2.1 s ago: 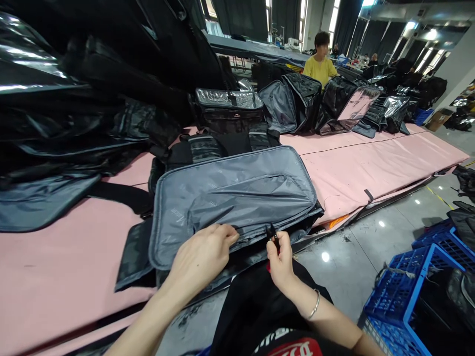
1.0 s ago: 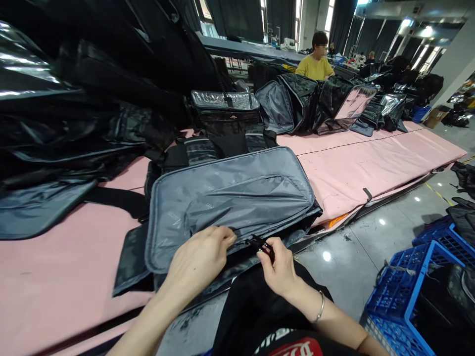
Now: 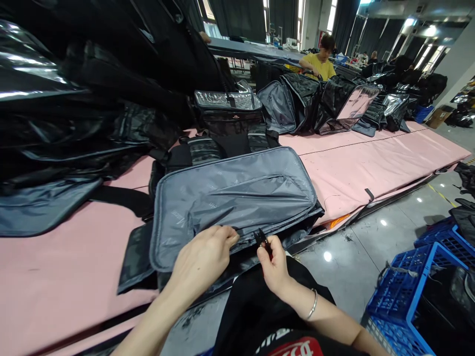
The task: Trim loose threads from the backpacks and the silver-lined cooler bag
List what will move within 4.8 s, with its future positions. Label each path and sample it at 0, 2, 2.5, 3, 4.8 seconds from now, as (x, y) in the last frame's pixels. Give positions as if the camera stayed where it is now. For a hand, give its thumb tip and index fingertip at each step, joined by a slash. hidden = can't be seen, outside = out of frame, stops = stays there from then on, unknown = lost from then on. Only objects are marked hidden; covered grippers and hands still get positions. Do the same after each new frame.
camouflage backpack with gray lining: (226, 205) (212, 214) (209, 211) (210, 213) (241, 250)
black thread snips with red ribbon: (264, 243) (333, 229) (315, 237) (314, 244) (326, 238)
right hand: (261, 248)/(263, 251) (325, 224)/(322, 228) (308, 232)/(308, 240) (303, 244)/(309, 249) (314, 248)/(311, 240)

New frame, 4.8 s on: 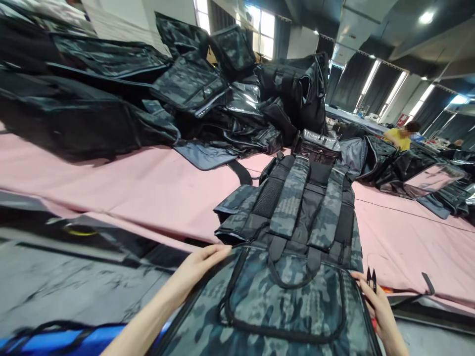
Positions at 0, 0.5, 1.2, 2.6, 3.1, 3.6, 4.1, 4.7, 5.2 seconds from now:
camouflage backpack with gray lining: (293, 242) (300, 238) (300, 232) (302, 220) (302, 219) (300, 217) (296, 214) (310, 217) (293, 212)
black thread snips with red ribbon: (372, 282) (381, 270) (375, 277) (299, 275) (284, 279) (306, 281) (353, 270) (390, 277) (354, 298)
right hand: (357, 283)/(352, 276) (368, 265)/(366, 270) (368, 270)/(367, 271) (294, 283)/(296, 271) (280, 280)/(281, 279) (297, 276)/(298, 274) (346, 265)/(349, 267) (376, 269)/(375, 280) (343, 288)/(345, 284)

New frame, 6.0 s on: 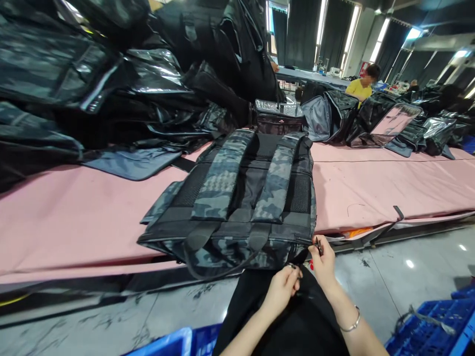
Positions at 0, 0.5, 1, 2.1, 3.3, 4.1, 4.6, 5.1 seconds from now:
camouflage backpack with gray lining: (237, 203) (251, 195) (246, 192) (252, 190) (243, 198) (246, 202) (243, 200) (242, 200)
black thread snips with red ribbon: (319, 247) (333, 227) (325, 247) (319, 197) (256, 252) (254, 251) (257, 252) (254, 256)
left hand: (299, 266)/(294, 279) (266, 258)/(264, 264) (184, 235)/(183, 225) (200, 211)/(201, 198) (244, 264)/(248, 273) (236, 269)/(235, 262) (224, 271)/(233, 266) (229, 270)/(235, 262)
right hand: (311, 245)/(311, 247) (326, 224)/(325, 225) (313, 253)/(316, 235) (307, 192)/(312, 202) (263, 256)/(252, 251) (257, 251)/(246, 251) (260, 258)/(252, 252) (258, 254)/(249, 255)

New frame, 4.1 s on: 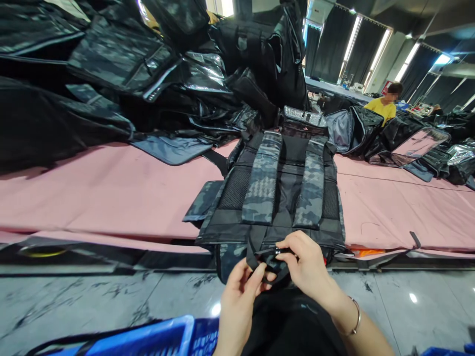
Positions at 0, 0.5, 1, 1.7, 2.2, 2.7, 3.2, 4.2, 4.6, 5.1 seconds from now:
black thread snips with red ribbon: (281, 252) (283, 253) (279, 257) (283, 248) (277, 263) (280, 260) (319, 259) (315, 270) (321, 269) (320, 260)
left hand: (263, 266)/(259, 259) (255, 266)/(258, 262) (259, 266)/(260, 259) (262, 272)/(262, 256) (265, 273)/(260, 257) (265, 266)/(260, 253) (264, 266)/(261, 256) (293, 263)/(288, 256) (292, 264)/(289, 258) (297, 267)/(292, 270)
right hand: (282, 252)/(274, 250) (284, 259)/(278, 252) (283, 255)/(275, 255) (284, 257)/(280, 243) (277, 255)/(268, 261) (285, 256)/(271, 252) (303, 252)/(306, 261) (306, 278)/(309, 272) (313, 274)/(316, 269) (315, 262)/(311, 262)

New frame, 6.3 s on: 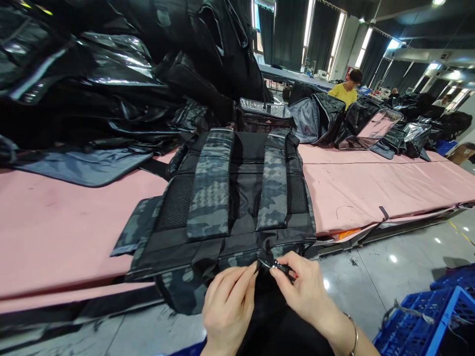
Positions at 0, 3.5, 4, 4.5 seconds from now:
camouflage backpack with gray lining: (230, 206) (250, 207) (246, 211) (253, 209)
black thread snips with red ribbon: (279, 267) (337, 250) (329, 244) (313, 255)
left hand: (250, 274)/(258, 267) (232, 268)/(245, 248) unknown
right hand: (274, 271)/(274, 271) (325, 251)/(327, 253) (312, 242)/(317, 247) (296, 265)/(300, 266)

